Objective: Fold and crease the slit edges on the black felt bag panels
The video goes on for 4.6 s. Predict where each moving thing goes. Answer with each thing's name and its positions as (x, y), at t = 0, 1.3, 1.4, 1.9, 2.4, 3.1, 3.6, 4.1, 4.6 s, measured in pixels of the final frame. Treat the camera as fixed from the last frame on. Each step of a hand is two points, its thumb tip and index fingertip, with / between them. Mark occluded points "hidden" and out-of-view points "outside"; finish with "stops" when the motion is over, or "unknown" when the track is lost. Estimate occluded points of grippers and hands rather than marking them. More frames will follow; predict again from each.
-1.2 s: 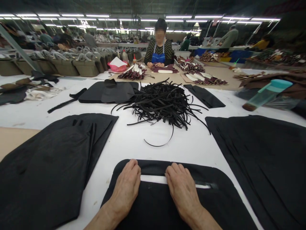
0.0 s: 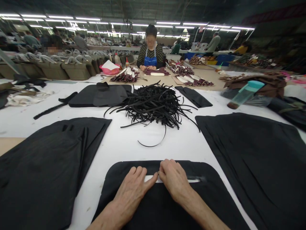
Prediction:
black felt panel with slit: (163, 202) (164, 203) (164, 202) (165, 201) (164, 202) (168, 200) stops
left hand: (142, 183)/(155, 173) (144, 186)/(155, 176) (144, 187)/(155, 176) (147, 190)/(156, 176) (158, 186)/(172, 174) (178, 187)/(184, 175) (180, 187)/(188, 175) (181, 183)/(193, 175) (154, 188)/(164, 176)
right hand: (163, 169)/(162, 173) (183, 174)/(182, 176) (187, 174)/(186, 178) (189, 171)/(188, 176) (189, 170)/(188, 174) (194, 175)/(190, 171) (200, 175)/(199, 176) (200, 176)/(204, 177) (209, 175)/(207, 176)

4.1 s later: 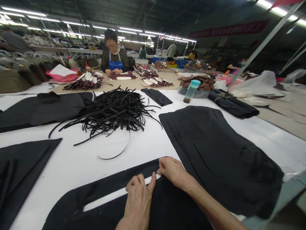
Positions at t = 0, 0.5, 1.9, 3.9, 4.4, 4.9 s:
black felt panel with slit: (130, 211) (129, 214) (116, 226) (186, 148) (196, 146) (204, 145)
left hand: (144, 187)/(155, 174) (112, 206)/(126, 187) outside/(103, 213) unknown
right hand: (160, 172)/(163, 172) (167, 168)/(165, 170) (137, 204)/(130, 191) (213, 125)/(215, 129) unknown

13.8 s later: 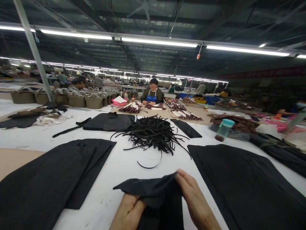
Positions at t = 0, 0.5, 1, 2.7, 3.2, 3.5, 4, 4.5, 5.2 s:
black felt panel with slit: (160, 208) (152, 202) (157, 219) outside outside outside outside outside outside
left hand: (148, 193)/(151, 189) (103, 182)/(106, 179) (112, 180)/(113, 181) unknown
right hand: (175, 172)/(178, 183) (211, 166)/(213, 174) (214, 180)/(217, 189) unknown

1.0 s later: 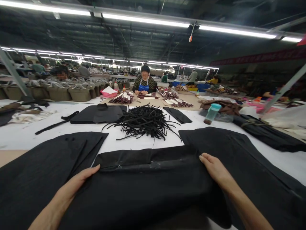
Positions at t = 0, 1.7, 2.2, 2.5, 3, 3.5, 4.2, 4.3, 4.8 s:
black felt panel with slit: (151, 195) outside outside outside outside outside outside outside outside

